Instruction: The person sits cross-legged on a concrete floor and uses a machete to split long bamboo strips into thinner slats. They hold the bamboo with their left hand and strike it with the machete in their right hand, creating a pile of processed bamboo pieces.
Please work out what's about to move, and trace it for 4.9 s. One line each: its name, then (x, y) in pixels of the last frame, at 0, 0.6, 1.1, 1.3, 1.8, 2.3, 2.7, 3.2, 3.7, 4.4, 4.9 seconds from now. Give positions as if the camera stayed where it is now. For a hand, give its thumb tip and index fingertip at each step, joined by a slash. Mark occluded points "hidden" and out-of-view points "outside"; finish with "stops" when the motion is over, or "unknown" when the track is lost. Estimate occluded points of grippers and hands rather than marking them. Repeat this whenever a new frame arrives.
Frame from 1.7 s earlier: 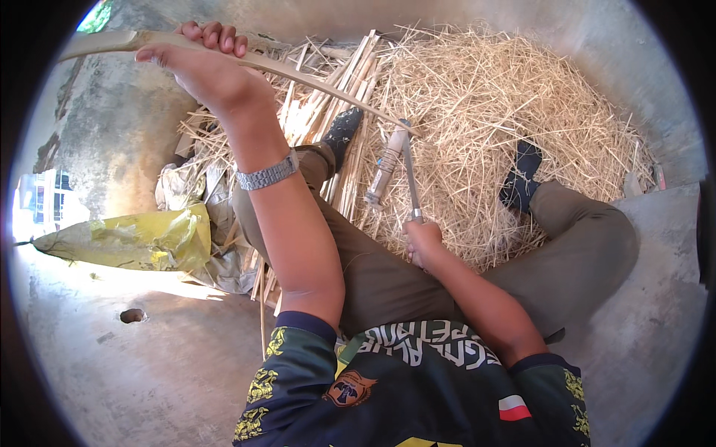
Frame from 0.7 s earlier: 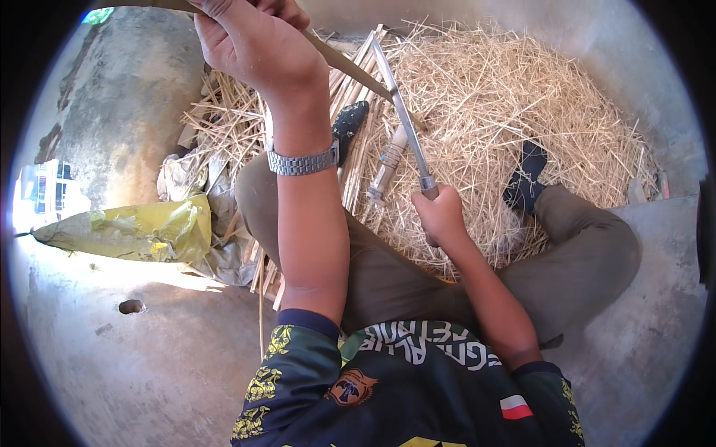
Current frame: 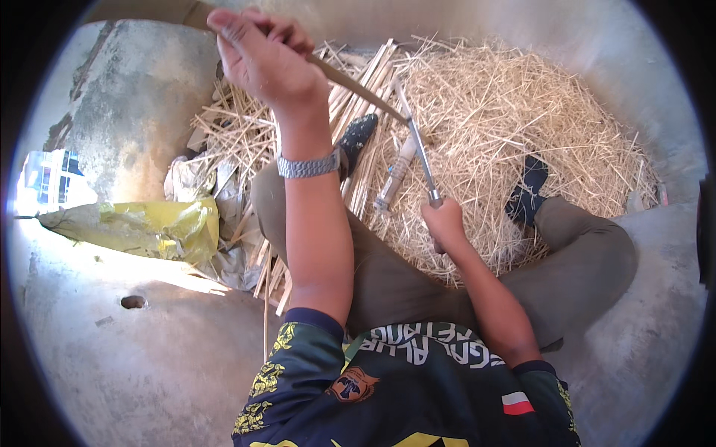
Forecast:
long bamboo strip: (324, 69) (308, 72) (306, 67) (321, 61) (269, 75) hidden hidden outside outside (595, 98) (357, 88)
machete: (424, 162) (413, 156) (419, 161) (437, 182) (457, 163) (444, 105) (416, 63) (467, 73) (449, 92) (565, 97) (523, 108)
left hand: (206, 24)/(260, 24) (190, 36)/(245, 35) (193, 32)/(247, 33) (221, 4)/(265, 24) (162, 18)/(184, 55) unknown
right hand: (422, 205)/(426, 216) (421, 202)/(424, 208) (423, 206)/(426, 212) (432, 209)/(433, 215) (432, 187)/(439, 194) (417, 169)/(420, 155) (415, 175)/(423, 181) (438, 151)/(445, 163) (423, 162)/(433, 172) (533, 120)/(524, 142) (506, 122)/(495, 148)

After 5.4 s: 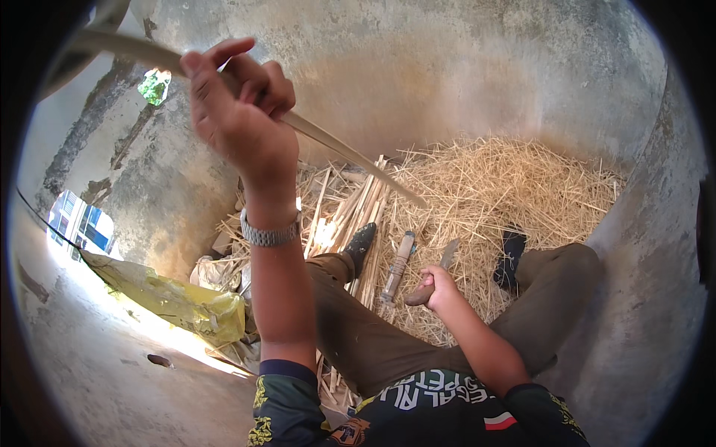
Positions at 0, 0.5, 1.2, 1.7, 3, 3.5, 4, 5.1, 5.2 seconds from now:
long bamboo strip: (295, 122) (325, 128) (307, 150) (306, 134) (298, 132) (293, 120) (290, 115) (319, 108) (325, 99)
machete: (445, 263) (450, 222) (414, 208) (400, 214) (427, 149) (385, 134) (379, 133) (383, 130) (393, 134)
left hand: (192, 66)/(256, 52) (267, 75)/(300, 93) (240, 125)/(271, 130) (276, 112)/(304, 120) (336, 130)/(331, 123) (338, 106)/(320, 95) (273, 41)/(275, 49) (322, 118)/(289, 88) (330, 102)/(302, 83)
right hand: (423, 267)/(430, 269) (426, 260)/(432, 265) (412, 264)/(416, 268) (404, 270)/(408, 275) (393, 213)/(405, 211) (353, 195)/(378, 194) (351, 190)/(376, 190) (357, 186)/(382, 189) (363, 185)/(388, 187)

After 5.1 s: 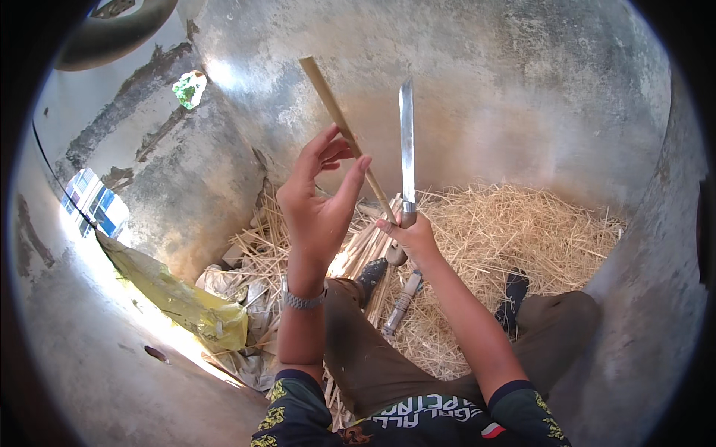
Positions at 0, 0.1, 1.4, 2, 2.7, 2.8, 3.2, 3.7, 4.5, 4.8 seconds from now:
long bamboo strip: (354, 145) (363, 139) (384, 163) (395, 164) (404, 159) (407, 161) (409, 157) (405, 164) (399, 187) (393, 175)
machete: (408, 173) (417, 177) (462, 134) (414, 140) (433, 96) (515, 11) (438, 121) (489, 4) (431, 269) (432, 271)
left hand: (364, 160)/(339, 128) (371, 146)/(350, 125) (393, 182)/(384, 161) (401, 181)/(394, 163) (409, 178)/(400, 161) (413, 176)/(404, 159) (415, 174)/(404, 156) (412, 182)/(401, 165) (403, 166)/(393, 164) (382, 121)/(396, 118)
right hand: (379, 222)/(402, 226) (385, 221)/(407, 225) (461, 195)/(476, 202) (477, 113)/(475, 114) (500, 67)/(505, 69) (522, 28)/(532, 30) (506, 106)/(514, 115) (518, 41)/(531, 43) (432, 312)/(439, 321) (431, 314)/(439, 322)

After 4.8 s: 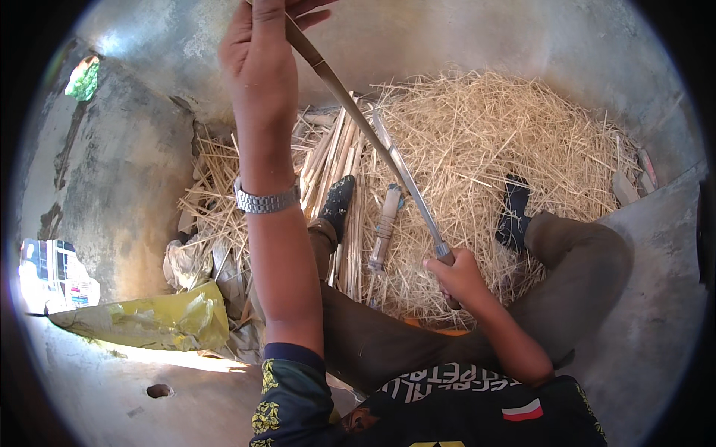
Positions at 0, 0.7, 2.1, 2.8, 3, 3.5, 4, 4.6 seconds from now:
long bamboo strip: (333, 83) (347, 118) (313, 89) (302, 78) (299, 75) (315, 131) (324, 143) (285, 133)
machete: (418, 201) (463, 178) (420, 221) (428, 229) (419, 209) (413, 216) (421, 219) (421, 214)
left hand: outside (235, 9)/(312, 26) (225, 48)/(292, 41) unknown
right hand: (428, 261)/(440, 270) (436, 260)/(445, 274) (424, 254)/(433, 263) (429, 250)/(434, 254) (425, 249)/(429, 257) (418, 250)/(425, 253) (429, 254)/(435, 261) (431, 248)/(438, 253)

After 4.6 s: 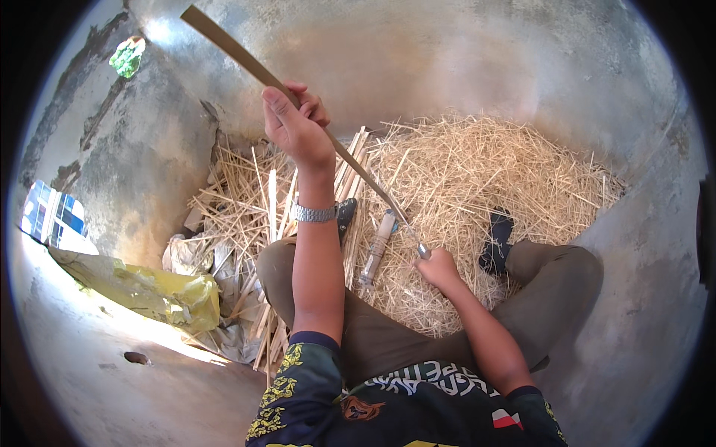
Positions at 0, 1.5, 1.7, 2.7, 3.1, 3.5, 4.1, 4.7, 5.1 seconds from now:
long bamboo strip: (319, 127) (329, 149) (330, 158) (340, 162) (314, 145) (346, 153) (352, 165) (307, 153) (309, 151)
machete: (411, 229) (411, 236) (413, 236) (420, 242) (416, 243) (418, 243) (426, 250) (398, 226) (387, 217)
left hand: (261, 92)/(298, 90) (261, 95)/(298, 89) (244, 103)/(286, 94) (261, 96)/(296, 90) (240, 106)/(274, 97) (276, 90)/(311, 84) (284, 82)/(321, 77) (226, 111)/(254, 101) (225, 112)/(257, 100)
right hand: (417, 259)/(423, 265) (416, 265)/(423, 273) (424, 264)/(429, 270) (426, 267)/(433, 271) (418, 267)/(425, 272) (420, 262)/(427, 270) (429, 270)/(434, 275) (398, 264)/(406, 267) (403, 259)/(409, 264)

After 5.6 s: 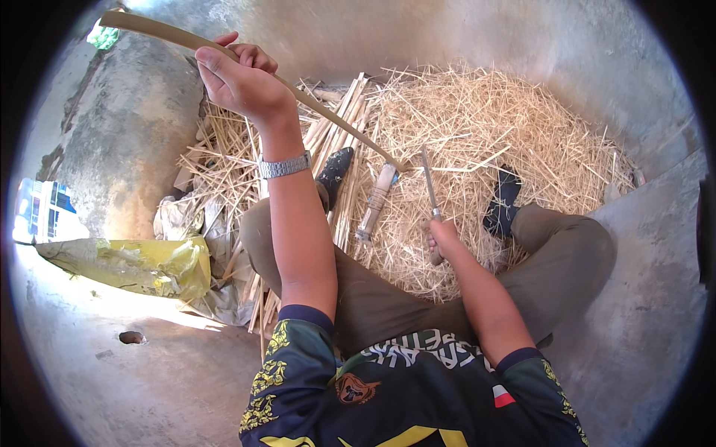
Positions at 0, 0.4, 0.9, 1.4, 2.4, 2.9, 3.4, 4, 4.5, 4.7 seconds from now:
long bamboo strip: (291, 89) (249, 111) (202, 156) (199, 156) (238, 101) (235, 145) (227, 175) (223, 176) (218, 181) (208, 188)
machete: (432, 199) (436, 200) (429, 178) (428, 206) (442, 178) (431, 180) (445, 194) (426, 194) (425, 213) (426, 205)
left hand: (196, 54)/(237, 40) (91, 118)/(140, 95) (53, 207)/(71, 149) (57, 207)/(73, 155) (108, 100)/(137, 84) (56, 180)/(81, 169) (55, 208)/(68, 197) (52, 220)/(69, 205) (48, 238)/(62, 218) (47, 239)/(60, 219)
right hand: (425, 225)/(430, 229) (429, 225)/(433, 229) (427, 216)/(429, 222) (435, 234)/(443, 237) (432, 209)/(435, 218) (426, 213)/(429, 223) (439, 211)/(441, 224) (417, 216)/(422, 226) (412, 228)/(421, 235) (418, 219)/(427, 223)

